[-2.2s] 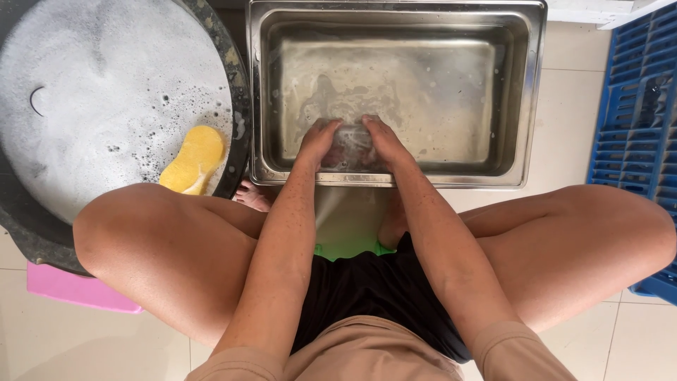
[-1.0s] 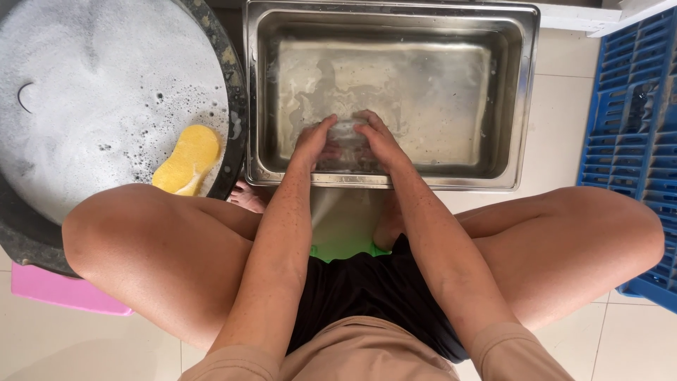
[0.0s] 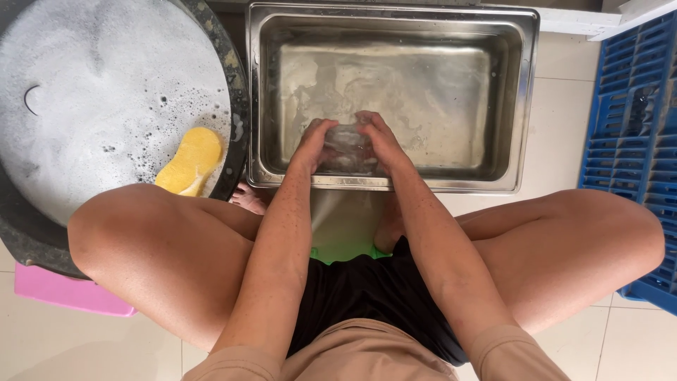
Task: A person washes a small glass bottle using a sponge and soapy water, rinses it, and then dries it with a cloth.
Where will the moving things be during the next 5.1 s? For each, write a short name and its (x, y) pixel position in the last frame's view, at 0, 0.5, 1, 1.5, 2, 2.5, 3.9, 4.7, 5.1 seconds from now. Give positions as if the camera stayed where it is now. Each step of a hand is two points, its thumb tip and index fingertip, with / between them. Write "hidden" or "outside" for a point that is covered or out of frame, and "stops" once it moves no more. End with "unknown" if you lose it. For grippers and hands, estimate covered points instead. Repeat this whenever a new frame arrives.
small clear drinking glass: (346, 144) (348, 140) (343, 125) (343, 125) (344, 138) (340, 138) (345, 138) stops
left hand: (343, 116)/(328, 118) (344, 115)/(330, 120) (341, 96)/(313, 98) (331, 101)/(319, 118) (335, 112)/(329, 119) (327, 109)/(328, 125) (333, 111)/(338, 127) (334, 110)/(331, 134) (338, 115)/(340, 127)
right hand: (356, 125)/(356, 115) (357, 122)/(358, 114) (368, 121)/(359, 135) (367, 124)/(347, 123) (338, 148)/(328, 133) (336, 154)/(324, 130) (336, 152)/(327, 134) (343, 153)/(336, 136) (341, 133)/(335, 126)

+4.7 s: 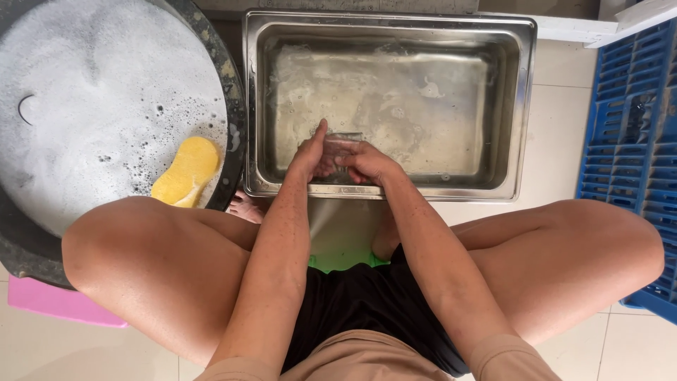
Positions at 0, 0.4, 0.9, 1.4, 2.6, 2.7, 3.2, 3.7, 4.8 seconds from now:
left hand: (328, 121)/(326, 143) (333, 126)/(335, 136) (330, 125)/(327, 134) (334, 118)/(326, 132) (333, 122)/(339, 134) (335, 121)/(332, 130) (340, 124)/(328, 133) (336, 119)/(330, 132) (336, 122)/(331, 142)
right hand: (338, 163)/(331, 145) (335, 143)/(330, 135) (335, 147)/(328, 140) (334, 155)/(326, 143) (346, 169)/(324, 142) (339, 165)/(325, 141) (336, 152)/(330, 136) (332, 156)/(326, 140) (334, 158)/(325, 143)

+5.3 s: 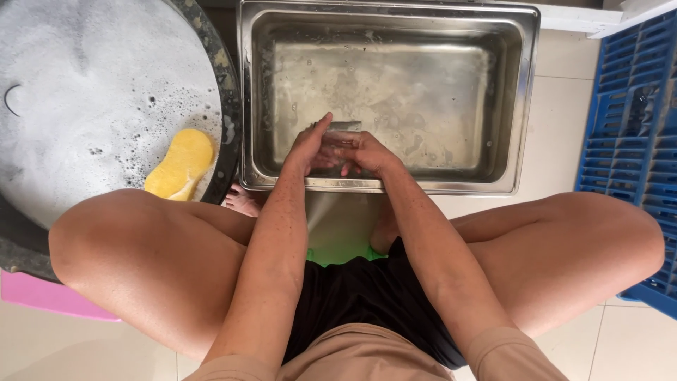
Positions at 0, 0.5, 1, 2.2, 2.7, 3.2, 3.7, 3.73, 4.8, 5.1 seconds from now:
right hand: (333, 152)/(325, 133) (331, 139)/(329, 130) (330, 143)/(326, 132) (337, 136)/(333, 129) (335, 126)/(329, 130) (337, 138)/(332, 134) (335, 148)/(328, 139) (335, 145)/(328, 138) (336, 154)/(322, 136) (339, 155)/(323, 139)

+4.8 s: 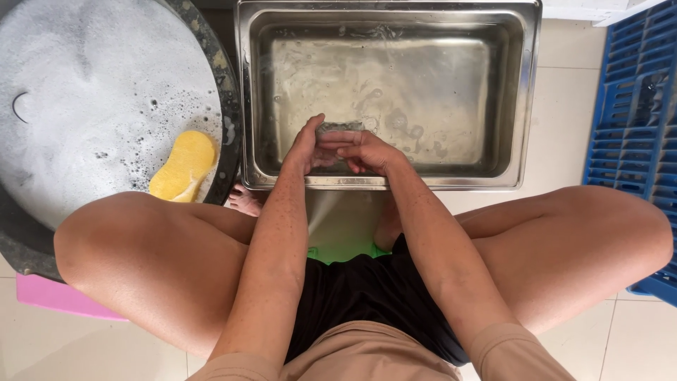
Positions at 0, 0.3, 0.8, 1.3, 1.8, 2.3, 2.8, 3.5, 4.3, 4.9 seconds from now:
small clear drinking glass: (340, 140) (339, 140) (342, 137) (339, 138) (341, 135) (340, 134) (341, 131) (339, 111) (340, 129) (343, 134)
left hand: (325, 114)/(323, 130) (324, 115)/(329, 133) (326, 111)/(334, 138) (326, 119)/(325, 131) (327, 113)/(325, 127) (326, 113)/(334, 131) (337, 114)/(328, 125) (327, 96)/(318, 102) (323, 112)/(329, 126) (327, 110)/(341, 132)
right hand: (337, 153)/(323, 135) (340, 154)/(324, 138) (340, 149)/(328, 135) (333, 147)/(328, 136) (333, 144)/(327, 130) (336, 137)/(331, 126) (340, 124)/(335, 128) (372, 101)/(362, 115) (342, 123)/(334, 124) (335, 151)/(328, 127)

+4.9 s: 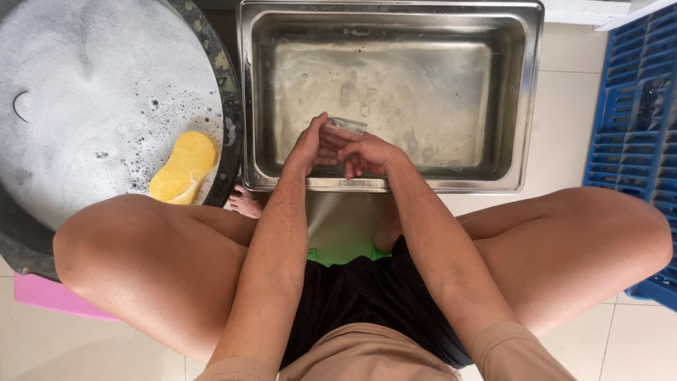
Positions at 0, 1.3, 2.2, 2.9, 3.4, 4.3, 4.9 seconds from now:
left hand: (327, 112)/(341, 135) (330, 110)/(333, 129) (333, 117)/(329, 122) stops
right hand: (335, 154)/(328, 130) (336, 139)/(332, 127) (334, 132)/(332, 127) (334, 154)/(327, 135) (338, 136)/(332, 128) (336, 130)/(332, 130) (339, 137)/(334, 128)

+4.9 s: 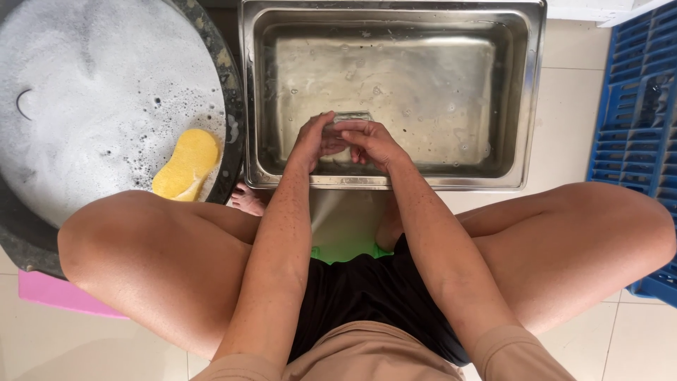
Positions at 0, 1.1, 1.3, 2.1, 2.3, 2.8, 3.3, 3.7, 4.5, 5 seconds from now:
small clear drinking glass: (347, 129) (359, 92) (352, 109) (345, 122) (350, 123) (351, 97) (348, 117) (345, 118) (350, 109) (345, 121)
left hand: (334, 108)/(329, 117) (359, 70)/(336, 80) (343, 87)/(329, 93) (336, 105)/(331, 110) (347, 104)/(337, 116) (338, 71)/(324, 100) (332, 104)/(332, 115) (339, 116)/(331, 106) (343, 80)/(331, 100) (333, 104)/(337, 113)
right hand: (341, 134)/(336, 126) (381, 103)/(378, 122) (388, 98)/(364, 99) (358, 104)/(357, 103) (373, 102)/(357, 121) (365, 106)/(363, 109) (361, 109)/(358, 98) (364, 105)/(360, 97) (365, 112)/(363, 117) (355, 112)/(355, 107)

